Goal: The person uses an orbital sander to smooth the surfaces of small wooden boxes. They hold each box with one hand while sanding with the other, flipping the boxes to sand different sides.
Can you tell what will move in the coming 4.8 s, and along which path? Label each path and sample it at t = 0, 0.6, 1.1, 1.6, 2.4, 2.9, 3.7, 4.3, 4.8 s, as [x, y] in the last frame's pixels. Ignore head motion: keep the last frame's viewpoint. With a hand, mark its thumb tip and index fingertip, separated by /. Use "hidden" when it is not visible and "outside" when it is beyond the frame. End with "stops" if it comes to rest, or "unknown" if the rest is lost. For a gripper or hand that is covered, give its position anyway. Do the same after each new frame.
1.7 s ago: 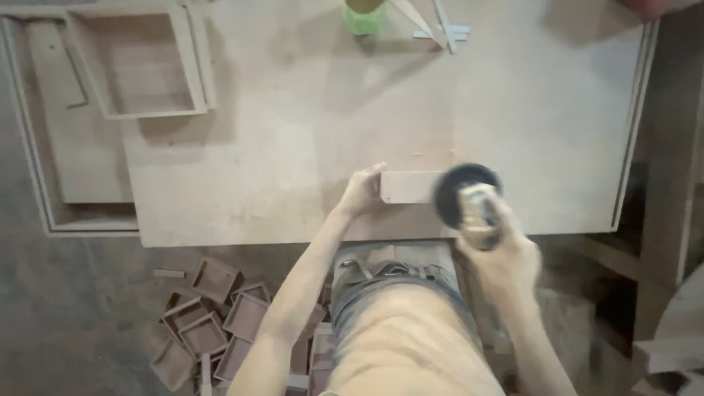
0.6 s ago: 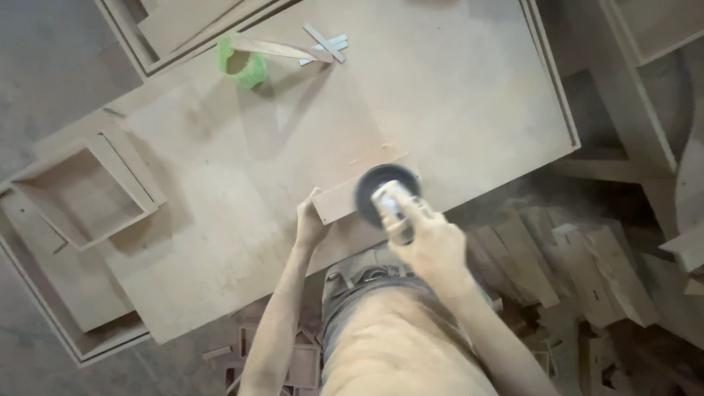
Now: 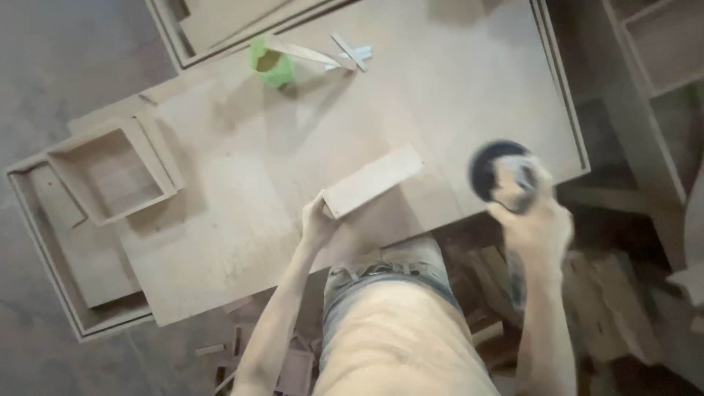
handheld power sander with black disc: [512, 187] [507, 228] [347, 217] [423, 195] [504, 237] [478, 227] [343, 159] [426, 154] [448, 200]
small square wooden box: [371, 192] [368, 185] [398, 179] [360, 192] [365, 189] [377, 180] [385, 178] [380, 182] [371, 166]
left hand: [348, 211]/[340, 196] [345, 215]/[345, 164] [330, 193]/[333, 177] [323, 198]/[325, 191] [375, 212]/[364, 195] [381, 208]/[369, 201] [352, 218]/[349, 221] [349, 214]/[346, 225] [348, 200]/[341, 199]
right hand: [493, 205]/[533, 160] [481, 241]/[534, 212] [351, 242]/[340, 197] [424, 222]/[427, 171] [482, 250]/[526, 216] [460, 245]/[496, 206] [347, 183]/[338, 147] [418, 176]/[428, 137] [432, 215]/[458, 183]

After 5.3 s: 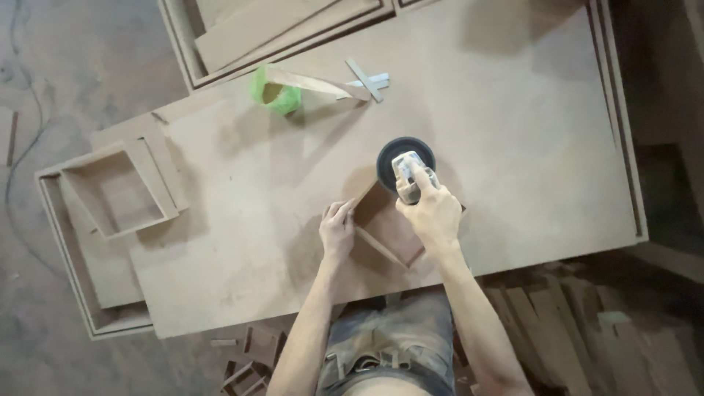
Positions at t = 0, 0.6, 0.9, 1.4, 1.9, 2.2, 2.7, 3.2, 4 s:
handheld power sander with black disc: [410, 176] [473, 228] [512, 280] [434, 263] [386, 236] [408, 251] [472, 254] [457, 263] [470, 216]
small square wooden box: [396, 220] [398, 210] [405, 206] [428, 177] [426, 182] [424, 184] [420, 186] [405, 168] [402, 165]
left hand: [349, 211]/[351, 201] [346, 208]/[349, 198] [356, 201]/[350, 197] [383, 170]/[385, 156] [381, 174]/[388, 150] [378, 173]/[386, 158] [372, 173]/[378, 171] [365, 143]/[374, 122] [365, 143]/[371, 123]
right hand: [398, 199]/[410, 162] [454, 245]/[480, 212] [489, 288]/[527, 268] [421, 286]/[439, 251] [383, 256]/[382, 224] [400, 275]/[408, 237] [461, 274]/[479, 237] [445, 284]/[460, 251] [466, 238]/[473, 201]

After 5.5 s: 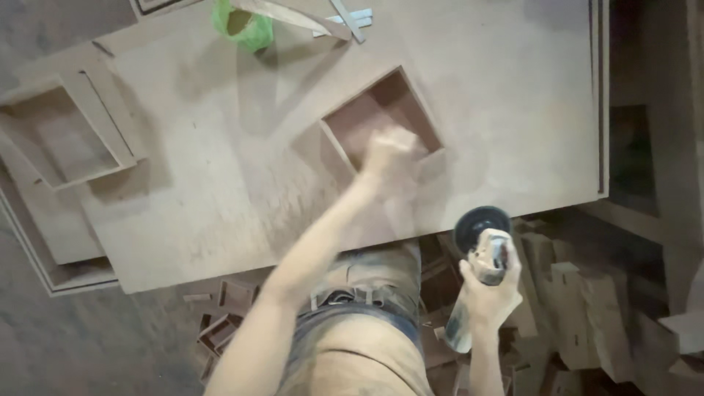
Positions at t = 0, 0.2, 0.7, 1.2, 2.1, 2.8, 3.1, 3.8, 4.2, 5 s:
handheld power sander with black disc: [488, 253] [505, 255] [496, 252] [395, 165] [437, 100] [466, 225] [444, 173] [449, 166] [420, 203] [358, 172]
small square wooden box: [381, 126] [376, 133] [383, 129] [383, 128] [381, 134] [384, 140] [385, 142] [387, 147] [394, 135] [400, 135]
left hand: [406, 155]/[408, 141] [431, 158]/[434, 147] [352, 170]/[357, 165] [349, 167]/[342, 179] [350, 177]/[345, 188] [329, 140]/[325, 130] [343, 117]/[344, 113] [342, 122]/[343, 119] [344, 113]/[346, 108] [373, 88]/[380, 86]
right hand: [465, 260]/[511, 240] [479, 261]/[527, 244] [472, 261]/[519, 237] [386, 190]/[397, 148] [424, 125]/[441, 75] [445, 236]/[480, 211] [424, 192]/[452, 159] [431, 185]/[457, 147] [405, 222]/[425, 192] [347, 196]/[354, 163]

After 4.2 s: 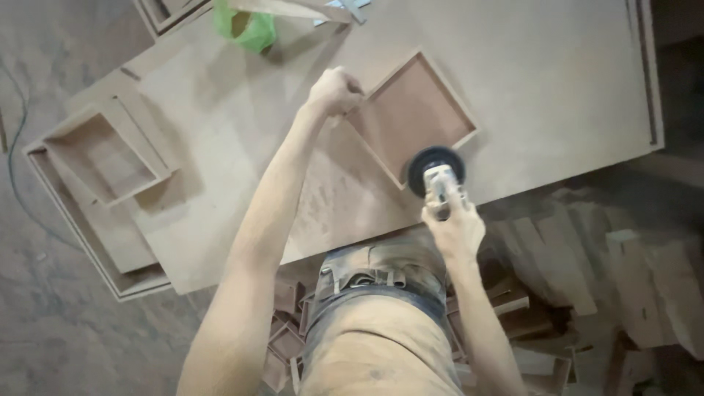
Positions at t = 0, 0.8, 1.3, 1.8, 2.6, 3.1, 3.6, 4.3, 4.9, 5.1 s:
handheld power sander with black disc: [441, 188] [372, 160] [447, 193] [558, 167] [515, 216] [540, 250] [561, 233] [379, 149] [456, 124] [463, 163]
small square wooden box: [411, 119] [419, 118] [412, 118] [399, 114] [372, 125] [370, 141] [388, 143] [416, 152] [409, 148] [407, 148]
left hand: [358, 100]/[359, 95] [387, 71]/[395, 68] [388, 67]/[393, 63] [417, 171]/[414, 149] [343, 165]/[349, 165] [324, 143]/[310, 134] [340, 154]/[339, 158] [374, 182]/[370, 187] stops
right hand: [426, 209]/[446, 177] [363, 185]/[367, 150] [439, 214]/[450, 183] [527, 174]/[589, 147] [478, 224]/[549, 203] [507, 248]/[577, 250] [531, 238]/[604, 231] [383, 181]/[378, 133] [443, 157]/[455, 108] [451, 191]/[467, 151]

